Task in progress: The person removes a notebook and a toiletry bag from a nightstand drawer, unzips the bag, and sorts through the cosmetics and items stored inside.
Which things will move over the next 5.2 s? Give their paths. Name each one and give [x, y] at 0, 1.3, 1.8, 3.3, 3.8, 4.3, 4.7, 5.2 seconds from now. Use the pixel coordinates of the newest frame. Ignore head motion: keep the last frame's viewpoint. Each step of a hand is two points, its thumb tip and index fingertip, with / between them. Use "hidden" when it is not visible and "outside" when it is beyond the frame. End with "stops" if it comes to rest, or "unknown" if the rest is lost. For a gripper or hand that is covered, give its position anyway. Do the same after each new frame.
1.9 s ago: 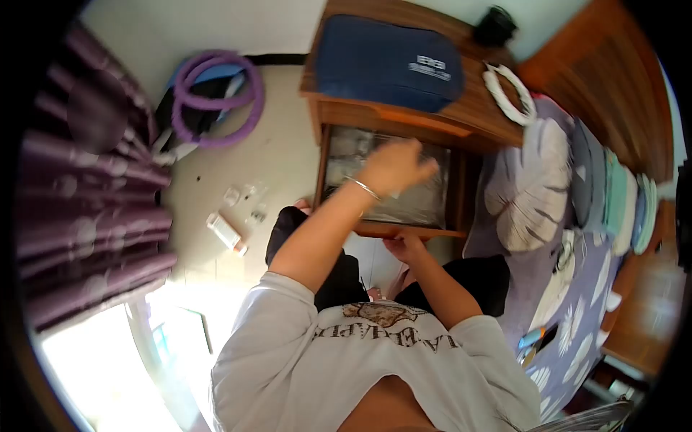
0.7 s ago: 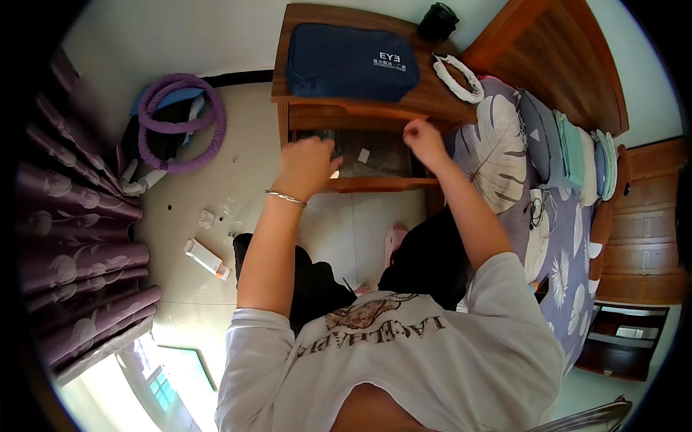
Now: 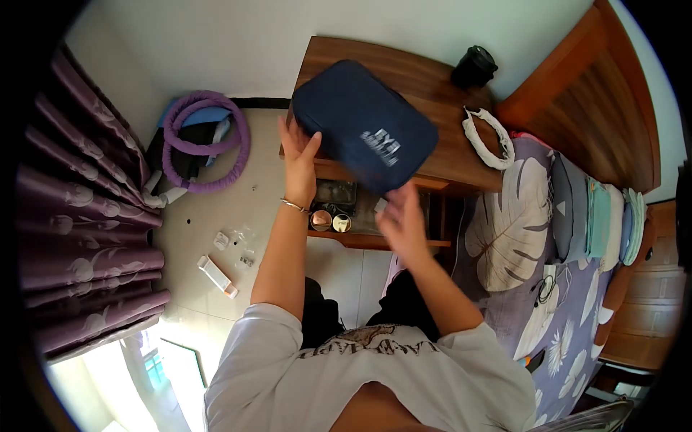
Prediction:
navy toiletry bag: [364, 124] [362, 146] [372, 142] [392, 146] [399, 143] [402, 140] [413, 149] [382, 142]
clear pouch with blue zipper: hidden hidden hidden hidden hidden hidden [442, 135] [416, 129]
left hand: [317, 132]/[296, 116] [335, 164]/[315, 137] [323, 155]/[313, 139] [353, 189]/[355, 152] [365, 197]/[364, 167] [369, 193]/[372, 159] [338, 201]/[337, 161] [301, 159]/[314, 156]
right hand: [382, 211]/[404, 176] [329, 85]/[342, 77] [387, 72]/[398, 75] [358, 216]/[362, 213] [359, 209]/[363, 206] [437, 189]/[450, 172] [325, 227]/[327, 170] [404, 181]/[422, 142]

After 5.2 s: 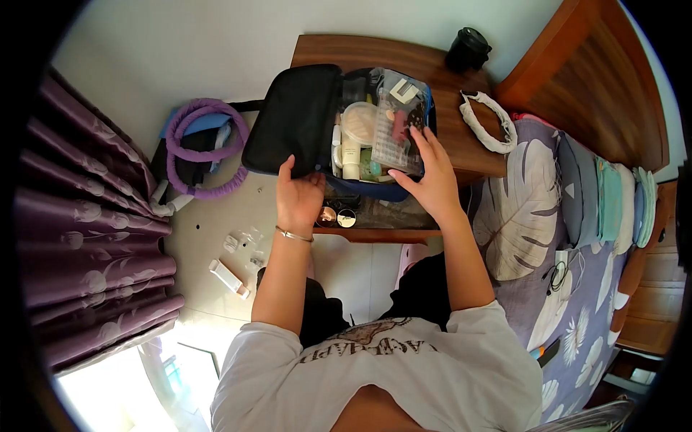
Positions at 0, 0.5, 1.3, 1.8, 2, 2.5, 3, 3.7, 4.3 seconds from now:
navy toiletry bag: [373, 134] [369, 136] [382, 133] [395, 131] [395, 131] [395, 131] [384, 130] stops
clear pouch with blue zipper: [402, 117] [403, 114] [483, 117] [451, 131] [447, 124] [447, 98] stops
clear false eyelash box: [389, 146] [389, 146] [403, 134] [354, 111] [339, 108] [411, 120] [462, 137] [454, 133] [454, 133]
clear packet with yellow item: hidden hidden hidden [396, 180] [396, 180] hidden hidden hidden [378, 162]
left hand: [293, 158]/[307, 154] [315, 178]/[271, 160] [400, 173]/[401, 148] [330, 139]/[319, 119] [309, 140]/[301, 125] [377, 170]/[363, 141] [394, 194]/[402, 175] [393, 189]/[394, 178] [355, 162]/[355, 155]
right hand: [397, 172]/[412, 130] [400, 169]/[417, 130] [483, 162]/[498, 138] [468, 167]/[466, 139] [458, 159]/[454, 134] [419, 165]/[426, 135] [488, 148]/[485, 139] [408, 161]/[404, 134] [422, 156]/[424, 133]

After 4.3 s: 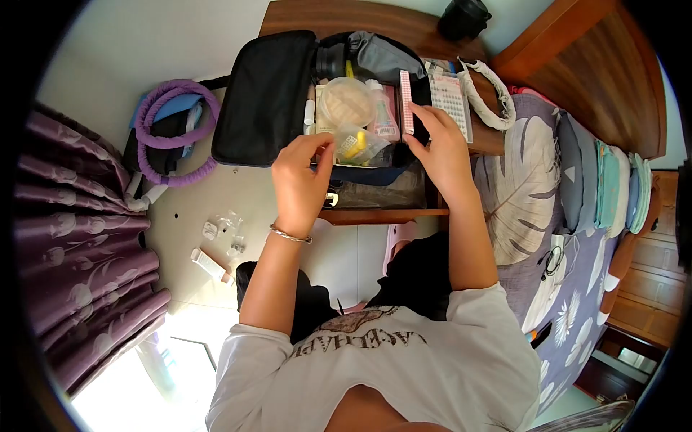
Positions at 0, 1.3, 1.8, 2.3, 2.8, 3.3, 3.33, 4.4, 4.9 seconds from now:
navy toiletry bag: [362, 106] [350, 107] [346, 112] [340, 110] [345, 110] [344, 107] [342, 107] [338, 105] [342, 110]
small pink checkered box: [407, 103] [379, 86] stops
clear packet with yellow item: [359, 146] [369, 160] stops
round clear powder puff case: [347, 104] [347, 104] [344, 105] [390, 78] [392, 79] [363, 97] [362, 98] [349, 118] [349, 118]
cream cosmetic tube: [325, 119] [325, 119] [325, 119] [325, 119] [325, 119] [325, 119] [325, 119] [321, 114] [359, 96]
left hand: [331, 147]/[330, 138] [358, 191]/[364, 179] [333, 182]/[325, 168] [321, 174]/[304, 159] [345, 178]/[332, 145] [336, 183]/[322, 170] [335, 183]/[322, 170] [319, 189]/[312, 170] [318, 182]/[303, 155]
right hand: [412, 136]/[415, 108] [386, 160]/[388, 159] [348, 132]/[336, 75] [431, 62]/[382, 66] [402, 96]/[403, 62] [370, 125]/[364, 93] [369, 126]/[363, 94] [334, 164]/[325, 158] [378, 111]/[362, 85]

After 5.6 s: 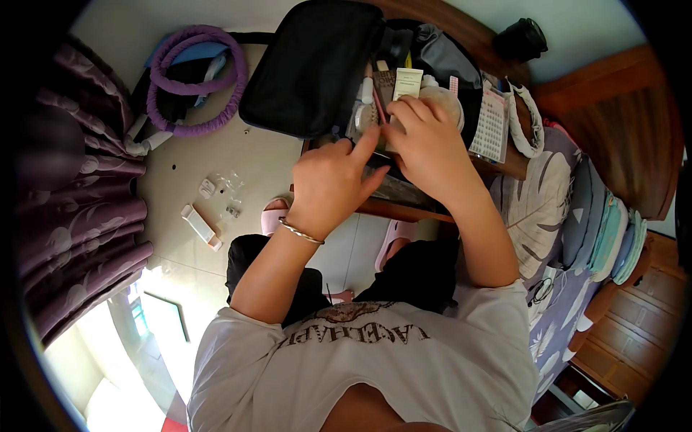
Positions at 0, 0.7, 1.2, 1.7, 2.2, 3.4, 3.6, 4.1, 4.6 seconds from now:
small pink checkered box: [454, 86] [454, 86] [454, 86] [454, 86] [454, 86] [475, 104] [474, 103] [478, 110] [460, 107]
round clear powder puff case: [443, 107] [443, 107] [443, 107] [443, 107] [443, 107] [447, 119] [444, 120] [433, 124] [428, 118]
cream cosmetic tube: [405, 92] [386, 108] [386, 108] [386, 108] [387, 87] [392, 105] [394, 102] [400, 97] [399, 103]
slim pink eyebrow razor: [379, 108] [400, 96] [417, 98] [373, 105] [391, 91] stops
left hand: [380, 172]/[373, 124] [369, 168]/[358, 116] [387, 170]/[372, 126] [343, 142]/[347, 132] [367, 131]/[382, 101] [400, 159]/[402, 131] [401, 169]/[394, 138] [397, 160]/[400, 120] [414, 178]/[439, 146]
right hand: [402, 146]/[391, 134] [433, 124]/[433, 111] [460, 132]/[458, 121] [377, 170]/[371, 157] [385, 139]/[388, 117] [451, 135]/[463, 110] [439, 151]/[450, 113] [460, 137]/[469, 110] [452, 144]/[457, 115]

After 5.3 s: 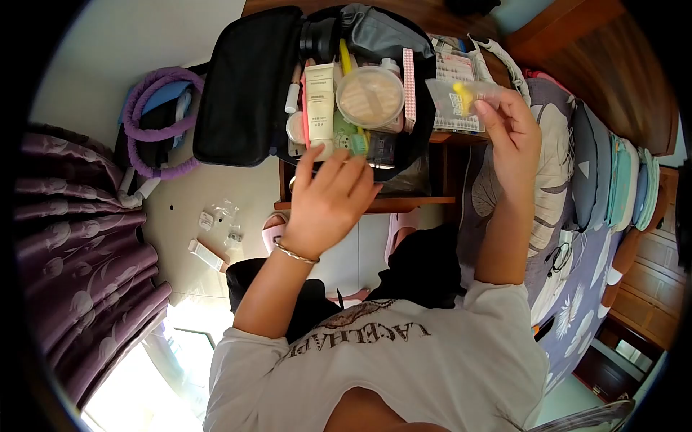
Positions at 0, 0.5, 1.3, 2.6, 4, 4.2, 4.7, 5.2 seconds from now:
navy toiletry bag: [351, 92] [352, 95] [348, 93] [349, 99] [316, 106] stops
clear packet with yellow item: [460, 97] [381, 148] [382, 153] hidden hidden hidden hidden hidden
silver tube with orange lettering: [376, 165] [376, 165] [376, 165] [350, 164] [316, 185] [312, 166] [315, 171] [351, 162]
left hand: [370, 188]/[368, 169] [363, 201]/[367, 188] [359, 209]/[367, 187] [370, 203]/[365, 192] [292, 172]/[323, 163] [250, 168]/[288, 147] [251, 198]/[278, 147] [352, 259]/[378, 217]
right hand: [473, 109]/[471, 101] [400, 153]/[401, 148] [401, 145]/[399, 139] [384, 171]/[390, 162] [355, 140]/[351, 142] [386, 139]/[367, 145] [427, 134]/[390, 138] [361, 56]/[358, 93]

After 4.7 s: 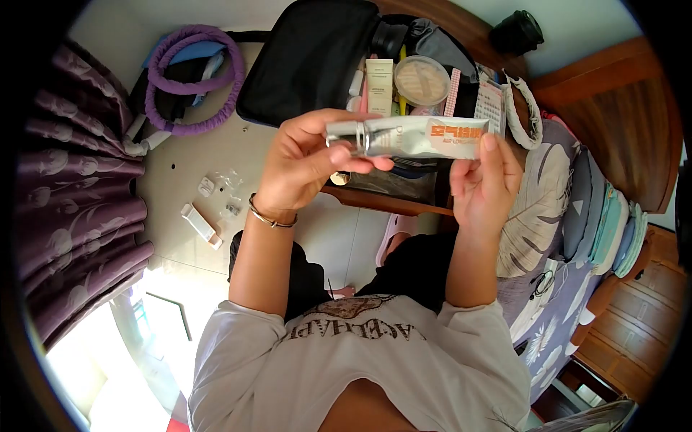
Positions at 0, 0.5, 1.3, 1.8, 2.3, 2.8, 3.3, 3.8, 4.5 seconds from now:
cream cosmetic tube: [379, 90] [379, 90] [379, 90] [379, 90] [379, 90] [379, 90] [381, 95] [401, 90] [378, 110]
silver tube with orange lettering: [409, 138] [441, 138] [425, 110] [423, 116] [388, 148] [384, 152] [390, 154] stops
left hand: [342, 145]/[368, 111] [412, 224]/[441, 192] [403, 204]/[427, 166] [412, 195]/[425, 164] [368, 172]/[370, 170] [383, 170]/[374, 169] [378, 173]/[371, 166] [378, 175]/[368, 173] [368, 173]/[368, 163]
right hand: [493, 135]/[462, 132] [471, 66]/[453, 91] [410, 147]/[436, 93] [439, 157]/[437, 132] [423, 162]/[412, 146] [413, 164]/[404, 159] [388, 127]/[379, 121] [410, 111]/[401, 91] [394, 117]/[387, 98]

